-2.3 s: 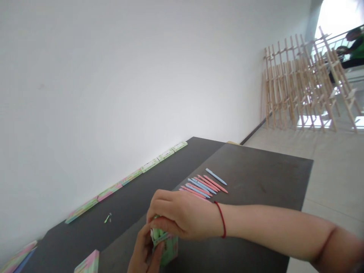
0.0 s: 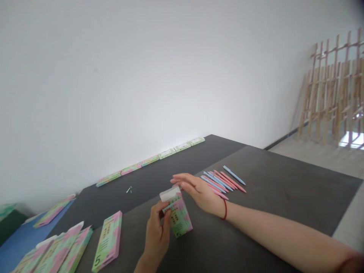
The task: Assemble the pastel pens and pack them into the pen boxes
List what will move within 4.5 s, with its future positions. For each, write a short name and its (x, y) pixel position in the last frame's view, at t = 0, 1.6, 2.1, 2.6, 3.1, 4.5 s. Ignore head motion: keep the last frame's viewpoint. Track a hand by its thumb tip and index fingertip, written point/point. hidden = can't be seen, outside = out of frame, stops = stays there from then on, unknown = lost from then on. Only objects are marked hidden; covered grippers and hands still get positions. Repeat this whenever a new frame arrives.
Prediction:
pastel green and pink pen box: (178, 215) (201, 254) (207, 265) (186, 239) (172, 199) (169, 197)
left hand: (166, 212)/(167, 205) (179, 216)/(182, 217) unknown
right hand: (180, 186)/(172, 182) (179, 211)/(172, 212) (187, 241)/(192, 240) (175, 221)/(178, 215) (164, 187)/(161, 186) (162, 188)/(158, 185)

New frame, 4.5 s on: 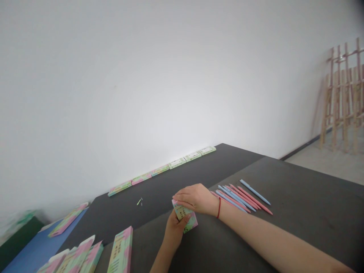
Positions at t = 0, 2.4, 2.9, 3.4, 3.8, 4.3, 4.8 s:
pastel green and pink pen box: (185, 216) (133, 234) stops
pastel green and pink pen box: (78, 256) hidden hidden (182, 214) (192, 225) (199, 232) (197, 241)
right hand: (177, 204)/(172, 200) (185, 247)/(175, 231) (186, 245)/(175, 228) (181, 249)/(175, 223) (192, 249)/(184, 214) (200, 243)/(186, 225) (198, 223)/(193, 230)

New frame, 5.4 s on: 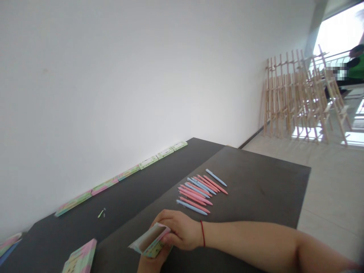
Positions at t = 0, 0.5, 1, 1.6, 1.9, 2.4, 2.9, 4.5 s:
pastel green and pink pen box: (152, 242) (165, 241) (163, 237) (160, 234) (160, 234) (160, 233) (163, 233) (163, 233)
bunch of light blue pens: (192, 208) (192, 208) (183, 207) (192, 185) (191, 188) (193, 185) (165, 193) (151, 223)
left hand: (167, 240)/(164, 233) (178, 242)/(176, 232) unknown
right hand: (163, 245)/(150, 237) (178, 240)/(169, 226) (190, 211)/(189, 207) (195, 189)/(193, 184) (195, 193)/(188, 184) (189, 185)/(194, 191) (161, 204)/(157, 206) (141, 215)/(135, 219)

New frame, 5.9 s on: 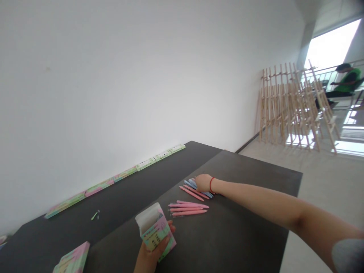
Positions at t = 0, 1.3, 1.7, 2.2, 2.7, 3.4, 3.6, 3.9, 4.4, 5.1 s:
pastel green and pink pen box: (157, 234) (161, 234) (163, 237) (161, 237) (161, 233) (163, 238) (163, 237) (161, 239) (160, 243) (159, 242)
bunch of light blue pens: hidden (188, 184) (172, 197) (155, 212) (149, 217) (150, 221) (149, 219) (152, 218) (148, 222) (147, 225)
left hand: (168, 236)/(167, 224) (171, 240)/(171, 225) (173, 242)/(174, 227) (172, 238)/(173, 227) (173, 239)/(173, 225) (171, 240)/(175, 228) (169, 237)/(172, 227) (158, 230)/(156, 216) (141, 227)/(147, 220) (138, 232)/(145, 228)

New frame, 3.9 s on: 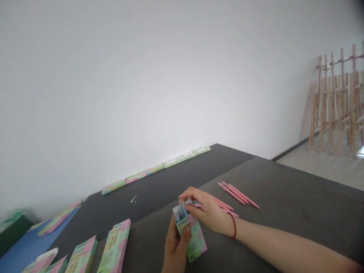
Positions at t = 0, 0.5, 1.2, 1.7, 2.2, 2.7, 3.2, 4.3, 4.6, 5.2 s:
pastel green and pink pen box: (191, 234) (191, 237) (190, 235) (189, 236) (190, 239) (187, 238) (189, 233) (182, 237) (188, 234) (181, 234)
bunch of light blue pens: (184, 212) (180, 215) (178, 217) (180, 218) (179, 219) (179, 219) (180, 220) (174, 223) hidden hidden
left hand: (188, 225)/(184, 211) (174, 218)/(178, 213) (172, 221)/(177, 219) (172, 222)/(177, 221) (172, 226)/(182, 218) (170, 224)/(175, 222) (162, 221)/(166, 218) (179, 223)/(180, 211) (188, 242)/(193, 219) (187, 235)/(192, 220)
right hand: (186, 207)/(180, 201) (187, 217)/(178, 213) (184, 216)/(180, 220) (187, 216)/(175, 210) (186, 219)/(174, 213) (187, 217)/(176, 211) (187, 214)/(177, 207) (182, 235)/(175, 229) (183, 241)/(175, 234) (182, 243)/(175, 235)

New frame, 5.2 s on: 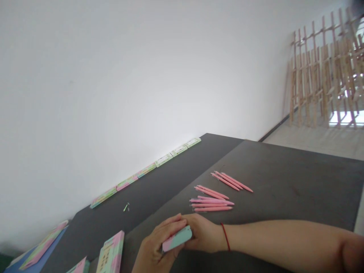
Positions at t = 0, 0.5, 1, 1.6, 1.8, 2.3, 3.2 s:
pastel green and pink pen box: (177, 240) (178, 234) (174, 243) (185, 244) (185, 240) (176, 213) (176, 210)
left hand: (182, 240)/(186, 222) (162, 241)/(166, 234) (163, 230)/(166, 231) (161, 228)/(164, 231) (166, 240)/(168, 236) (179, 237)/(178, 223) (179, 233)/(183, 220)
right hand: (180, 248)/(170, 241) (177, 252)/(180, 239) (179, 263)/(175, 243) (182, 236)/(187, 243) (181, 230)/(187, 238) (178, 226)/(174, 198) (177, 224)/(171, 195)

